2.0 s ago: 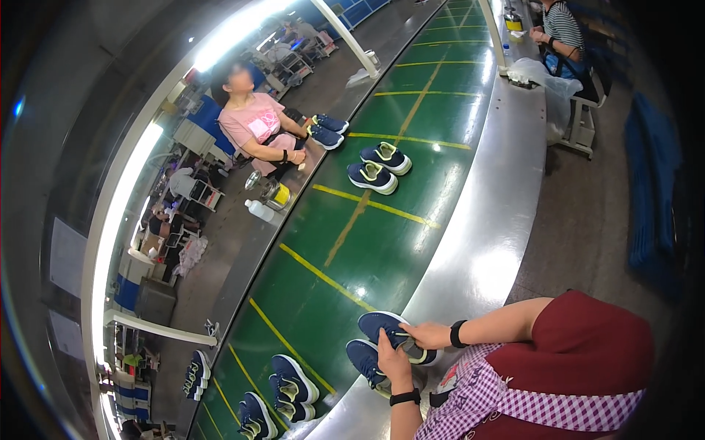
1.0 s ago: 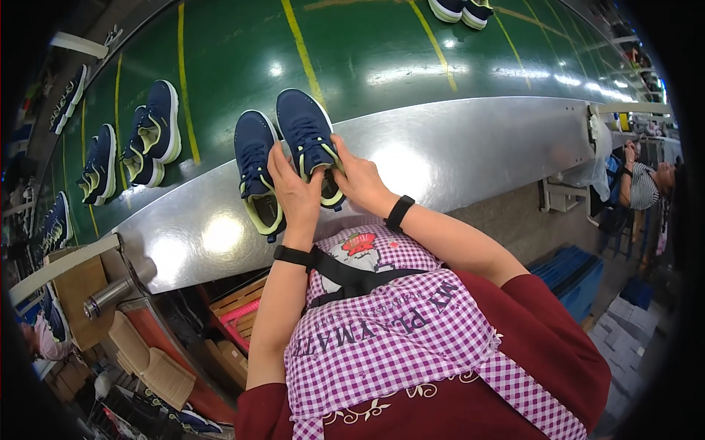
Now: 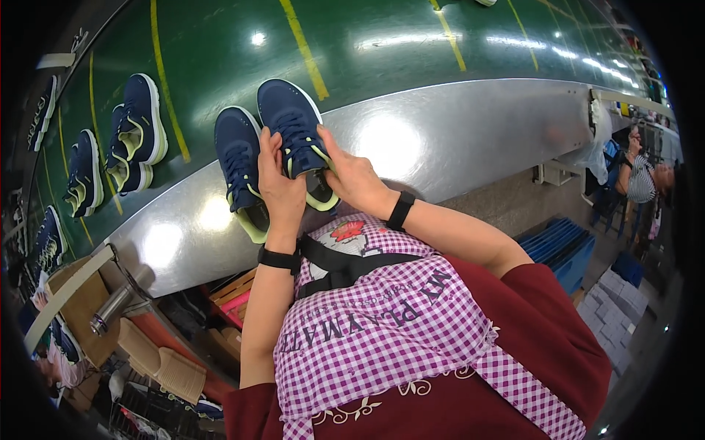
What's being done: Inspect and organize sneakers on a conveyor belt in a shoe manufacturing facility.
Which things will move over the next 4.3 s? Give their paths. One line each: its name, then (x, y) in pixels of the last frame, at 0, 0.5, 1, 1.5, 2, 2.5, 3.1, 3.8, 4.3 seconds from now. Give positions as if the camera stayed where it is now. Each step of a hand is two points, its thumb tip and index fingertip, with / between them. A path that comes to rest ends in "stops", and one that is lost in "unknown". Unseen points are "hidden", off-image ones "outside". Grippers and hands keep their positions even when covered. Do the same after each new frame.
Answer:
navy sneaker with lime lining (right foot): (295, 136) (295, 130) (318, 124) stops
navy sneaker with lime lining (left foot): (240, 168) (240, 168) (237, 183) (232, 198) (220, 218) (218, 224) (203, 218) (235, 181) (250, 176)
left hand: (304, 163)/(267, 129) (316, 177)/(303, 142) (252, 195)/(239, 178) (241, 212)/(239, 202) (252, 234)/(250, 230) (249, 236)/(249, 234) (254, 224)/(234, 218) (265, 206)/(233, 182) (263, 191)/(253, 176)
right hand: (332, 172)/(325, 126) (330, 167)/(325, 121) (339, 143)/(324, 107) (280, 193)/(260, 162) (279, 201)/(252, 175) (271, 208)/(249, 182) (267, 208)/(242, 179) (278, 190)/(268, 150) (273, 186)/(279, 139)

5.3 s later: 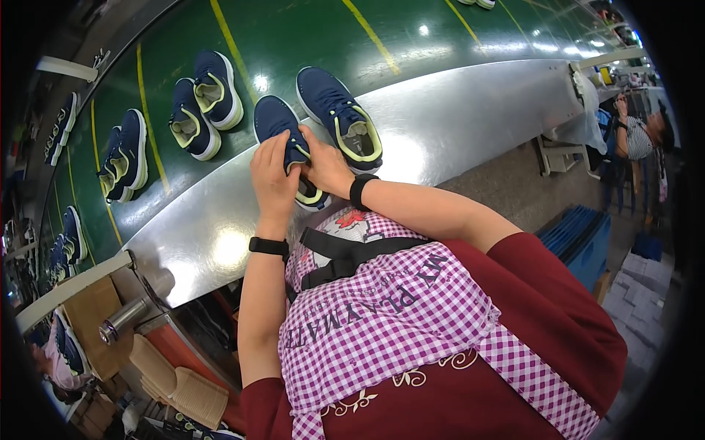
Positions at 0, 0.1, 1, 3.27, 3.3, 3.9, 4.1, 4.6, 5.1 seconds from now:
navy sneaker with lime lining (right foot): (339, 117) (339, 117) (339, 117) outside outside outside stops
navy sneaker with lime lining (left foot): (284, 141) (286, 140) (289, 139) outside outside outside stops
navy sneaker with lime lining (right foot): (218, 89) (218, 89) (218, 89) (218, 89) (218, 89) (218, 89) (237, 60) (280, 112) (292, 133)
navy sneaker with lime lining (left foot): (193, 120) (193, 120) (193, 120) (193, 120) (193, 120) (193, 120) (202, 88) (236, 142) (247, 175)
left hand: (291, 162)/(282, 133) (292, 166)/(292, 139) (287, 164)/(299, 145) (309, 30)/(290, 9) (307, 32)/(289, 7) (249, 133)/(226, 105) (247, 130)/(228, 107) (291, 184)/(270, 172) (325, 187)/(318, 169)
right hand: (298, 166)/(306, 124) (300, 166)/(304, 124) (315, 152)/(308, 128) (415, 142)/(421, 122) (415, 142)/(421, 123) (427, 132)/(432, 112) (428, 129)/(432, 109) (430, 120)/(434, 101) (383, 132)/(377, 113)

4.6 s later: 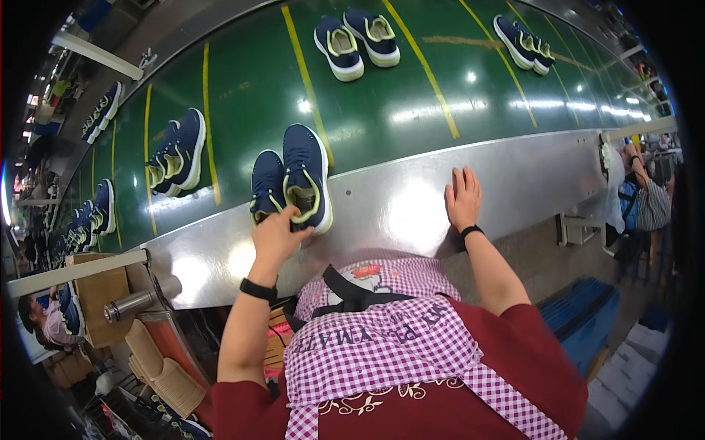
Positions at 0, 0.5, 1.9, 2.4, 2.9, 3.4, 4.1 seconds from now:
navy sneaker with lime lining (right foot): (306, 177) (318, 188) (319, 183) (318, 196) stops
navy sneaker with lime lining (left foot): (268, 189) (274, 215) (277, 211) (284, 216) (291, 208) stops
left hand: (311, 231)/(295, 216) (340, 240)/(336, 223) (266, 243)/(244, 230) (281, 246)/(267, 229) (278, 226)/(271, 215) (278, 226)/(275, 218) (276, 227)/(271, 212)
right hand: (451, 188)/(457, 171) (401, 199)/(398, 180) (334, 229)/(336, 227) (315, 257)/(311, 241) (311, 261)/(313, 245) (312, 267)/(319, 257) (310, 266)/(321, 260)

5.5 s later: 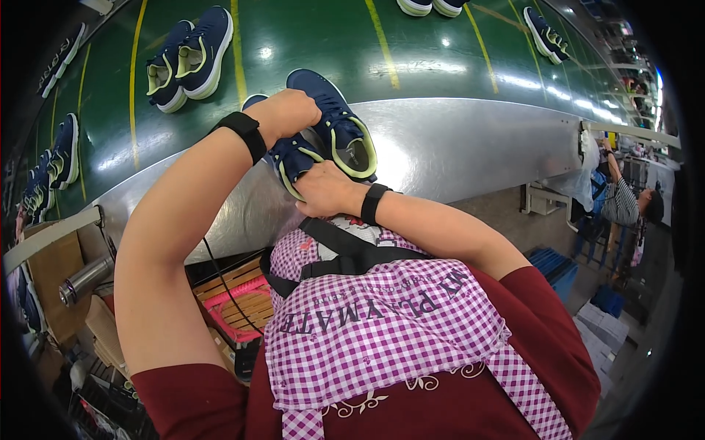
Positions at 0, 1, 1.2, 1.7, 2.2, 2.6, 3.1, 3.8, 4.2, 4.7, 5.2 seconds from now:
navy sneaker with lime lining (right foot): (337, 124) (337, 124) (337, 124) (337, 124) (337, 124) (337, 124) (337, 124) (337, 124) (337, 124) (337, 129) (408, 18)
navy sneaker with lime lining (left foot): (289, 152) (278, 142) (281, 143) (280, 141) (282, 140) (283, 140) (287, 142) (285, 140) (296, 148) (281, 137) outside
left hand: (294, 122)/(297, 123) (270, 181)/(271, 150) (268, 183)/(260, 148) (261, 140)/(259, 132) (266, 140)/(262, 125) (260, 143)/(258, 122) (271, 141)/(292, 114) (255, 157)/(254, 122) (287, 212)/(283, 190) (346, 191)/(326, 173) (369, 53)/(360, 28)
right hand: (303, 203)/(314, 194) (303, 207)/(311, 197) (307, 205)/(316, 195) (305, 203)/(315, 194) (307, 202)/(318, 194) (306, 204)/(317, 192) (305, 202)/(316, 191) (304, 200)/(312, 190) (406, 174)/(402, 165) (448, 134)/(461, 122) (436, 144)/(451, 130)

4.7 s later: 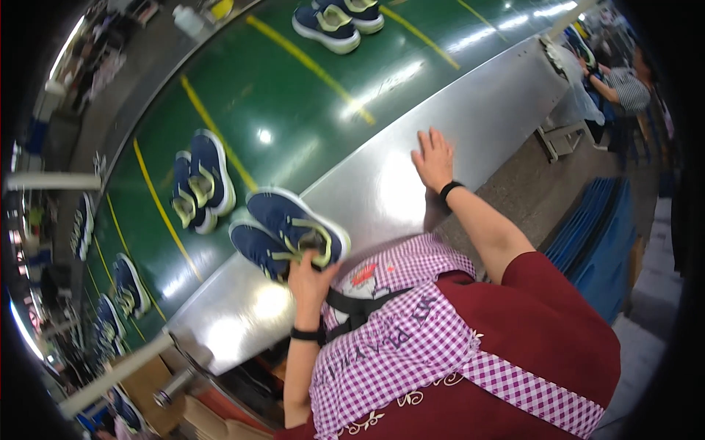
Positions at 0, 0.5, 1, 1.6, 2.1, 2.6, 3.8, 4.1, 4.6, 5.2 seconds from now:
navy sneaker with lime lining (right foot): (297, 224) (296, 86) (272, 72) stops
navy sneaker with lime lining (left foot): (262, 250) (247, 96) stops
navy sneaker with lime lining (right foot): (213, 173) (213, 173) (213, 173) (213, 173) (245, 217) (251, 232) (259, 231) (259, 231) (262, 230) (265, 230)
navy sneaker with lime lining (left foot): (189, 195) (189, 195) (189, 195) (189, 195) (216, 237) (227, 263) (227, 263) (227, 263) (227, 263) (242, 257)
left hand: (338, 263)/(316, 255) (294, 138)/(275, 119) (339, 223)/(340, 203) (236, 214)/(217, 195) (259, 257)/(242, 246) (295, 265)/(280, 261) (275, 247)/(245, 241) (290, 252)/(250, 236) (277, 259)/(243, 250) (294, 277)/(279, 272)
right hand: (416, 153)/(421, 133) (408, 171)/(415, 149) (409, 169)/(414, 145) (423, 158)/(427, 137) (418, 156)/(423, 135) (413, 148)/(417, 128) (301, 260)/(301, 256) stops

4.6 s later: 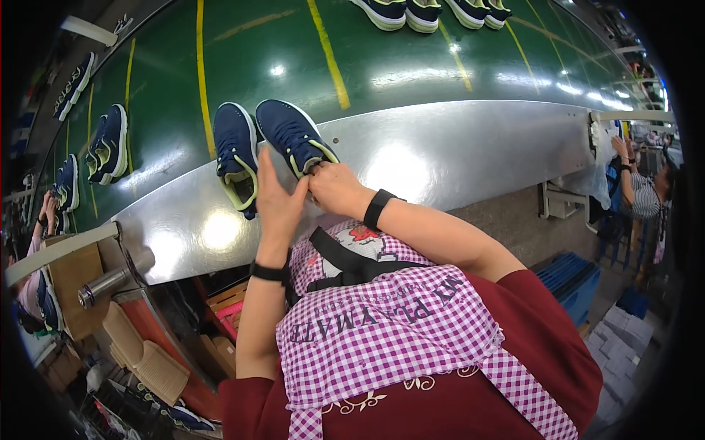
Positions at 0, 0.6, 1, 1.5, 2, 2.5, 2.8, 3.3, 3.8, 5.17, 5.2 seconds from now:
navy sneaker with lime lining (right foot): (295, 137) (299, 139) (294, 145) (294, 145) (294, 145) (294, 145) (294, 145) (311, 145) (306, 151) (315, 72) (314, 62)
navy sneaker with lime lining (left foot): (237, 156) (256, 158) (254, 160) (254, 149) (260, 153) (260, 152) (263, 161) (257, 153) (250, 167) (260, 67) (261, 53)
left hand: (303, 172)/(270, 147) (306, 201)/(293, 189) (265, 183)/(251, 168) (263, 173)/(262, 166) (272, 194)/(230, 176) (271, 187)/(249, 168) (269, 192)/(245, 173) (306, 193)/(287, 154) (314, 212)/(303, 180) (301, 105)/(280, 88) (300, 92)/(279, 75)
right hand: (318, 191)/(317, 183) (320, 189)/(320, 181) (305, 208)/(300, 189) (283, 203)/(280, 194) (288, 207)/(282, 194) (291, 206)/(283, 193) (310, 214)/(299, 201) (439, 153)/(455, 141) (426, 156)/(443, 144) (421, 173)/(438, 157) (421, 173)/(439, 158)

